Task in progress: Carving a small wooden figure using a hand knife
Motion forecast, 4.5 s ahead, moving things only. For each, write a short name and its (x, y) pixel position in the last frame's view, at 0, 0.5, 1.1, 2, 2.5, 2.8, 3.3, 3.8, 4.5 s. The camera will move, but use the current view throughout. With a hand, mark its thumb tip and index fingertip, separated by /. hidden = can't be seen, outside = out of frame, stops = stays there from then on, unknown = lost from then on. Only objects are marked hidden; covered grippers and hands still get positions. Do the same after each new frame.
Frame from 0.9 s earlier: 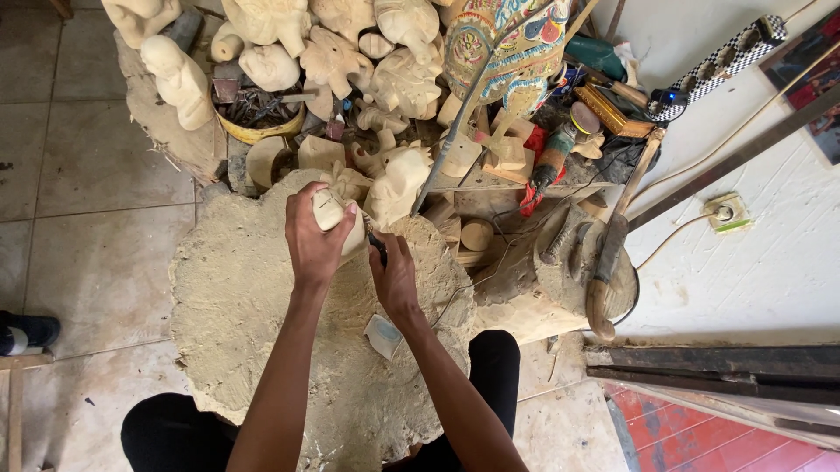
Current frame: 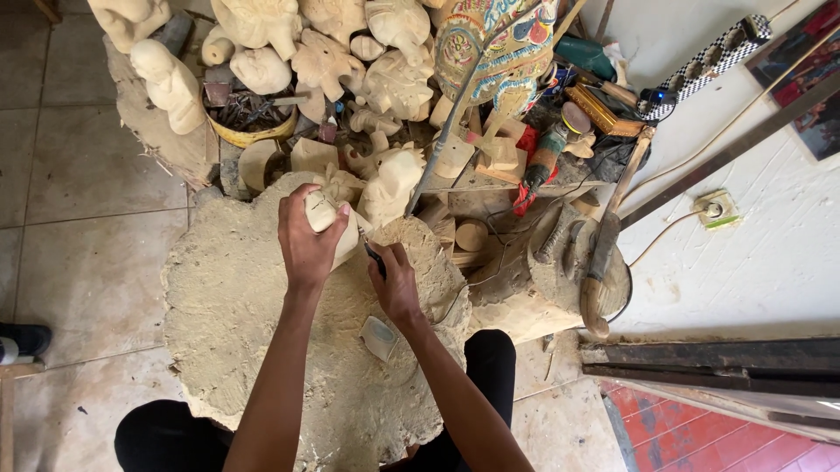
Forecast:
small pale wooden figure: (331, 222) (331, 221) (335, 222) (332, 221) (329, 218) (334, 220) (351, 221) stops
black-handled carving knife: (374, 256) (375, 256) (382, 252) (377, 254) (374, 254) (382, 251) (390, 246) (385, 256) (382, 261)
left hand: (346, 207)/(317, 185) (346, 207)/(317, 186) (346, 207)/(317, 185) (345, 200)/(314, 180) (343, 196)/(312, 176) (346, 200)/(317, 179) (365, 210)/(342, 187) (369, 219)/(345, 192) (369, 219)/(345, 189)
right hand: (371, 260)/(369, 246) (370, 261)/(368, 246) (377, 257)/(376, 242) (373, 259)/(373, 244) (371, 261)/(370, 247) (379, 256)/(377, 242) (385, 252)/(385, 237) (382, 260)/(376, 248) (378, 262)/(378, 247)

